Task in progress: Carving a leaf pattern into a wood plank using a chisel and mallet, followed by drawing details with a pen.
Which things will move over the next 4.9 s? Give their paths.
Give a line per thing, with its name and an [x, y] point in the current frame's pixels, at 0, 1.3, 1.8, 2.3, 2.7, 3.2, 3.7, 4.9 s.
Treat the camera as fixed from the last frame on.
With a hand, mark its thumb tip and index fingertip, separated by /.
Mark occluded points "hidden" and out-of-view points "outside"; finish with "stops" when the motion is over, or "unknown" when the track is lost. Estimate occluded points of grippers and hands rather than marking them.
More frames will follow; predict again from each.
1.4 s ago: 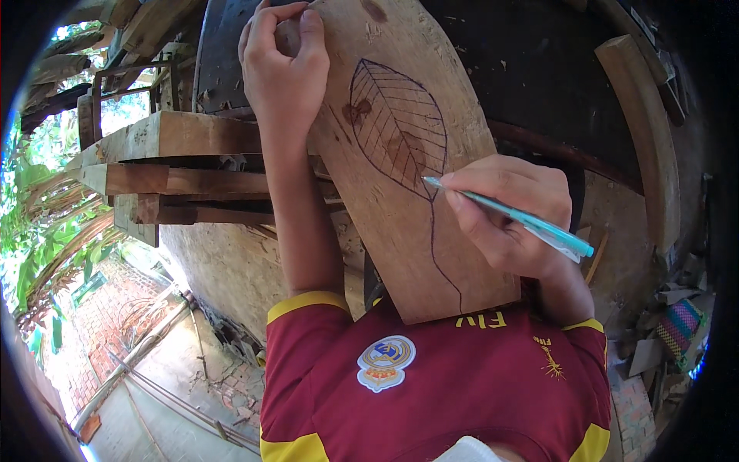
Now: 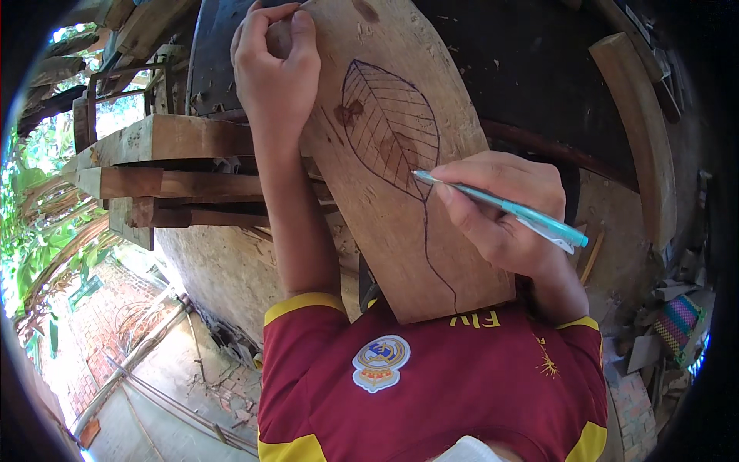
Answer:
turquoise pen: [501, 206] [505, 170] [507, 169] [505, 164] [505, 164] [503, 124] [500, 128] [494, 98]
right hand: [448, 190]/[444, 176] [443, 164]/[440, 154] [444, 166]/[441, 156] [441, 157]/[438, 145] [442, 156]/[438, 147] [427, 124]/[426, 122] [425, 130]/[422, 124] [416, 111]/[416, 109]

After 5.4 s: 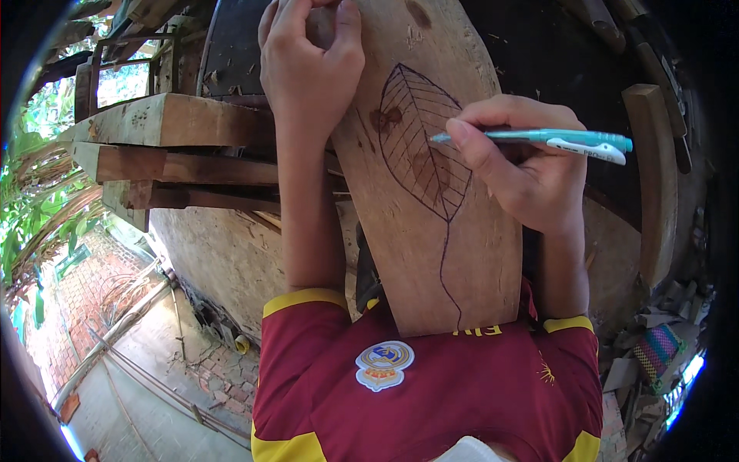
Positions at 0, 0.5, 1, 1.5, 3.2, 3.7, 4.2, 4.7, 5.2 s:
turquoise pen: [532, 137] [530, 139] [528, 119] [530, 123] [523, 85] [521, 90] [509, 92] [515, 78] [524, 79]
left hand: [341, 5]/[329, 1] [342, 7]/[330, 1] [344, 7]/outside [347, 3]/outside [344, 6]/[330, 1] [346, 7]/[329, 2] [337, 9]/[321, 5] [323, 12]/outside [318, 21]/[326, 2]
right hand: [453, 131]/[452, 125] [455, 138]/[454, 131] [450, 115]/[450, 107] [453, 116]/[452, 108] [444, 88]/[445, 86] [444, 90]/[444, 84] [435, 95]/[435, 89] [433, 75]/[434, 70] [443, 79]/[445, 78]

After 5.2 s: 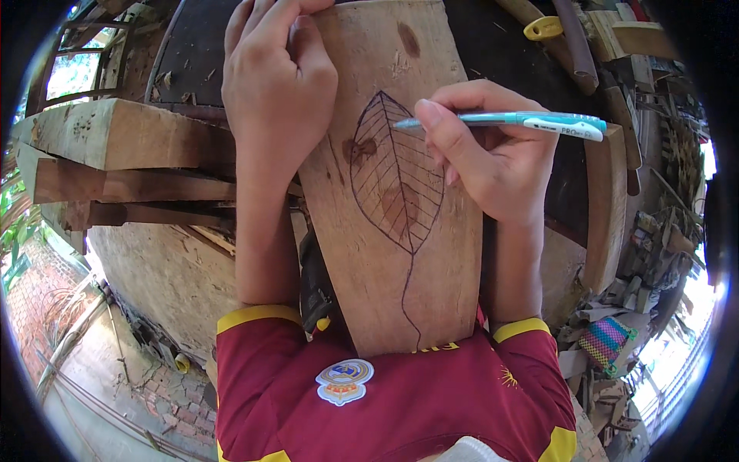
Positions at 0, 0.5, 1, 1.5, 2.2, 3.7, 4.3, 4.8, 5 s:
turquoise pen: [501, 119] [497, 106] [481, 101] [483, 129] [464, 193] [437, 216] [446, 215] [455, 210] [458, 207]
wood plank with leaf drawing: [401, 191] [401, 188] [395, 184] [386, 181] [398, 171] stops
left hand: [294, 28]/[305, 8] [301, 24]/[317, 4] [291, 34]/[303, 16] [280, 31]/[300, 13] [301, 116]/[293, 56] [301, 132]/[294, 69] stops
right hand: [421, 109]/[422, 108] [423, 93]/[418, 91] [408, 93]/[408, 89] [421, 106]/[414, 88] [402, 137]/[416, 137] [384, 171]/[399, 168] [395, 157]/[408, 157] [403, 150]/[414, 150] [403, 153]/[414, 153]

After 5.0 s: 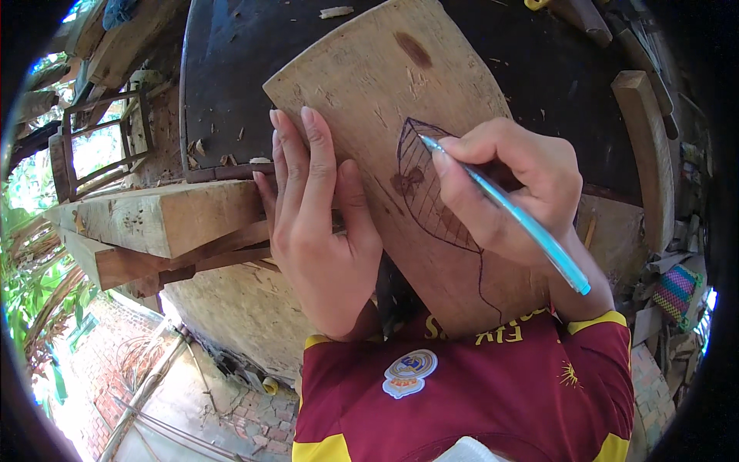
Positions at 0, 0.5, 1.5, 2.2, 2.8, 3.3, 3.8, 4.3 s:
turquoise pen: [503, 206] [490, 236] [497, 222] [486, 202] [501, 227] [499, 225] [492, 238] [490, 252]
right hand: [440, 164]/[451, 162] [433, 200]/[444, 200] [436, 174]/[450, 177] [428, 159]/[440, 161] [444, 182]/[455, 180] [443, 182]/[451, 181] [439, 218]/[450, 210] [437, 227]/[446, 222]

